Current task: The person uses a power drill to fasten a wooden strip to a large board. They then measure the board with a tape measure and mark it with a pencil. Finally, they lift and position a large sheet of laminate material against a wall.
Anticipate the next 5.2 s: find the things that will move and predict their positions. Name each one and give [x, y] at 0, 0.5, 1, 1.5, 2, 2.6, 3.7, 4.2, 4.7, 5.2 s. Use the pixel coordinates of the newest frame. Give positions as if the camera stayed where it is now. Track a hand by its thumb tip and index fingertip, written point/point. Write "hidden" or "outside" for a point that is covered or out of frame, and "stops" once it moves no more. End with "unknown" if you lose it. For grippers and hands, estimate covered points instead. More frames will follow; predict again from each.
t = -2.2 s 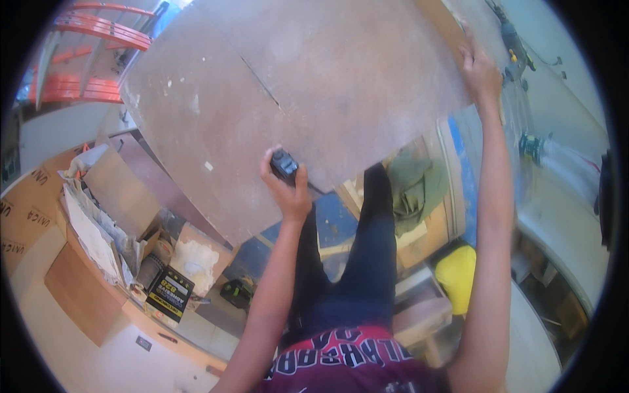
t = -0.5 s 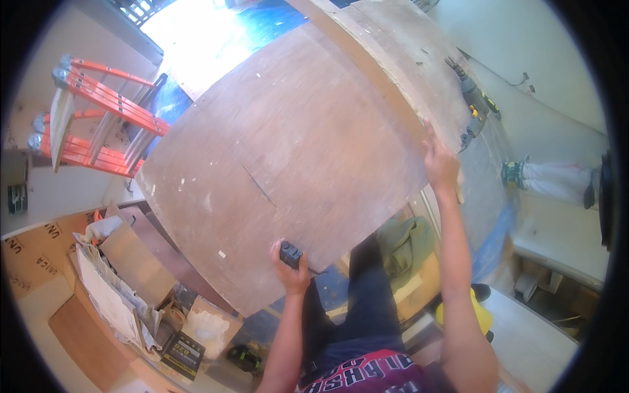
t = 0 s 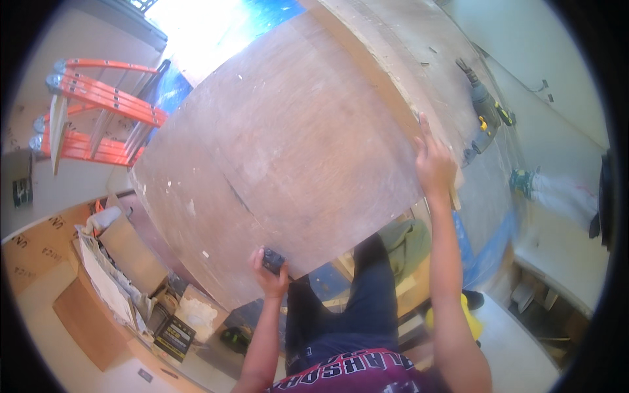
black tape measure with green blade: [272, 261] [276, 257] [281, 257] [274, 261] [279, 291] [205, 266] [221, 224] [226, 221] [235, 215] [235, 214]
long wooden strip: [375, 67] [381, 70] [384, 66] [411, 109] stops
left hand: [286, 260]/[260, 250] [289, 259]/[266, 248] [292, 258]/[269, 246] [289, 263]/[266, 249] [288, 297]/[279, 283] [218, 264]/[214, 251] [226, 226]/[223, 219] [232, 220]/[231, 214] [240, 215]/[240, 209] [240, 215]/[240, 209]
right hand: [421, 142]/[422, 116] [424, 142]/[424, 115] [432, 144]/[433, 118] [364, 213]/[364, 192] [287, 290]/[285, 280] [417, 190]/[417, 181] [348, 188]/[347, 175] stops

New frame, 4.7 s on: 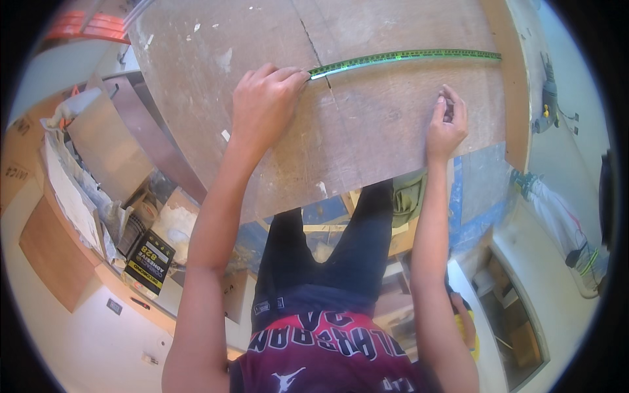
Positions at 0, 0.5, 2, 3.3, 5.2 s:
black tape measure with green blade: [293, 83] [293, 81] [302, 77] [304, 78] [243, 84]
long wooden strip: [513, 64] [513, 64] [519, 55] [517, 56] [500, 41]
left hand: [303, 84]/[303, 76] [301, 84]/[305, 76] [295, 81]/[310, 68] [312, 81]/[316, 69] [259, 74]/[259, 57]
right hand: [442, 100]/[443, 87] [441, 100]/[445, 87] [517, 80]/[535, 81] [515, 80]/[532, 78] [318, 61]/[325, 63]

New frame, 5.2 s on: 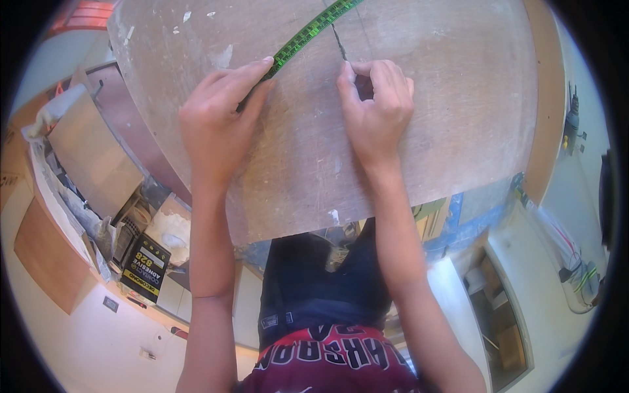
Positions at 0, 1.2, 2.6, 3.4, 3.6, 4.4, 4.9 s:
black tape measure with green blade: [246, 96] [274, 102] [312, 80] [320, 75] [327, 75] stops
left hand: [267, 83]/[268, 61] [278, 107]/[289, 89] [309, 86]/[325, 70] [319, 80]/[334, 65] stops
right hand: [344, 69]/[354, 73] [350, 96]/[359, 103] [428, 57]/[423, 59] [465, 74]/[465, 67] [555, 113]/[573, 120] [547, 78]/[553, 73] [546, 77]/[551, 75]

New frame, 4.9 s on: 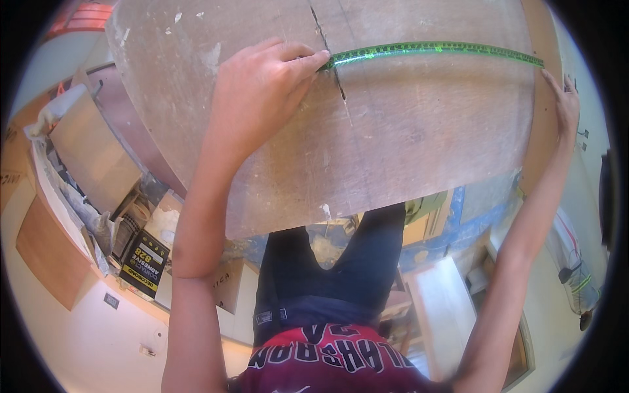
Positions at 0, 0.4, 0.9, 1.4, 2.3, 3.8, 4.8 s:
black tape measure with green blade: [313, 68] [315, 67] [315, 68] [315, 67] [308, 69] [303, 73] [300, 72]

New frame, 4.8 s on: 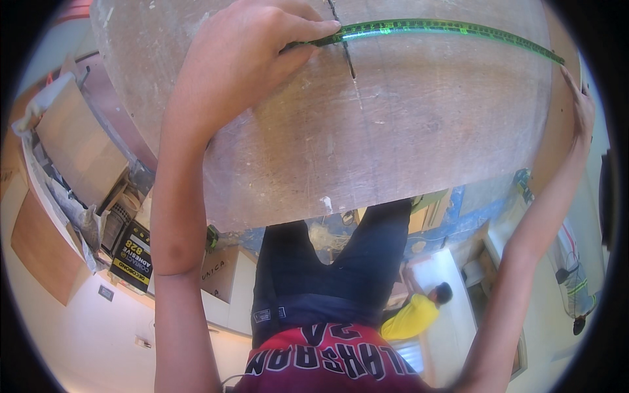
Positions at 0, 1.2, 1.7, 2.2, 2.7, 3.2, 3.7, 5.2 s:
black tape measure with green blade: [300, 43] [297, 44] [295, 43] [296, 43] [296, 42] [292, 45] [288, 44] [195, 140]
long wooden strip: [565, 67] [566, 66] [565, 67] [565, 66] [566, 67] [565, 64] [564, 63] [552, 82]
right hand: [563, 70]/[565, 69] [563, 71]/[565, 72] [562, 70]/[564, 71] [561, 69]/[564, 71] [562, 69]/[565, 70] [562, 69]/[563, 66] [562, 68]/[565, 68] [528, 171]/[555, 163]

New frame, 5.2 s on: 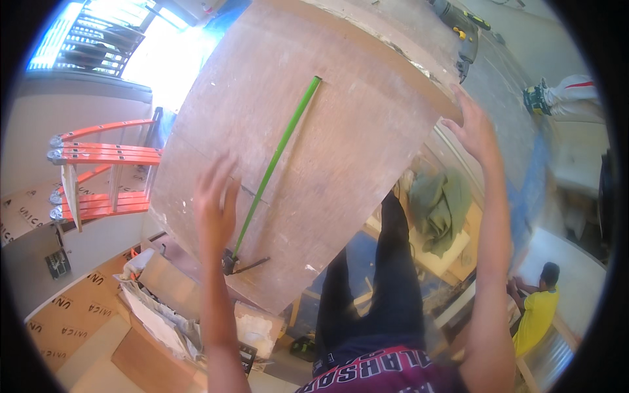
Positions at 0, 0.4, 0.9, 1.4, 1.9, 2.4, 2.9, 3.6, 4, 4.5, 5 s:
black tape measure with green blade: [228, 261] [228, 261] [228, 261] [228, 261] [228, 261] [228, 261] [227, 261] [215, 254] [207, 243] [214, 239] [213, 243]
long wooden strip: [378, 49] [374, 49] [372, 51] [373, 51] [384, 52] [381, 49] [357, 39] [357, 39] [357, 39] [362, 23] [296, 76]
left hand: [240, 180]/[236, 159] [315, 22]/[328, 0] [303, 15]/[306, 6] [300, 16]/[299, 10] [302, 11]/[299, 12] [291, 17]/outside [254, 249]/[247, 231] [252, 216]/[249, 212] [248, 213]/[249, 213] [254, 203]/[257, 200] [252, 207]/[253, 202]
right hand: [449, 122]/[455, 84] [452, 125]/[456, 94] [453, 127]/[456, 105] [457, 126]/[458, 103] [460, 119]/[461, 99] [465, 119]/[468, 98] [350, 140]/[356, 131] [287, 131]/[297, 139] [299, 125]/[306, 133] [363, 24]/outside [304, 139]/[276, 134]

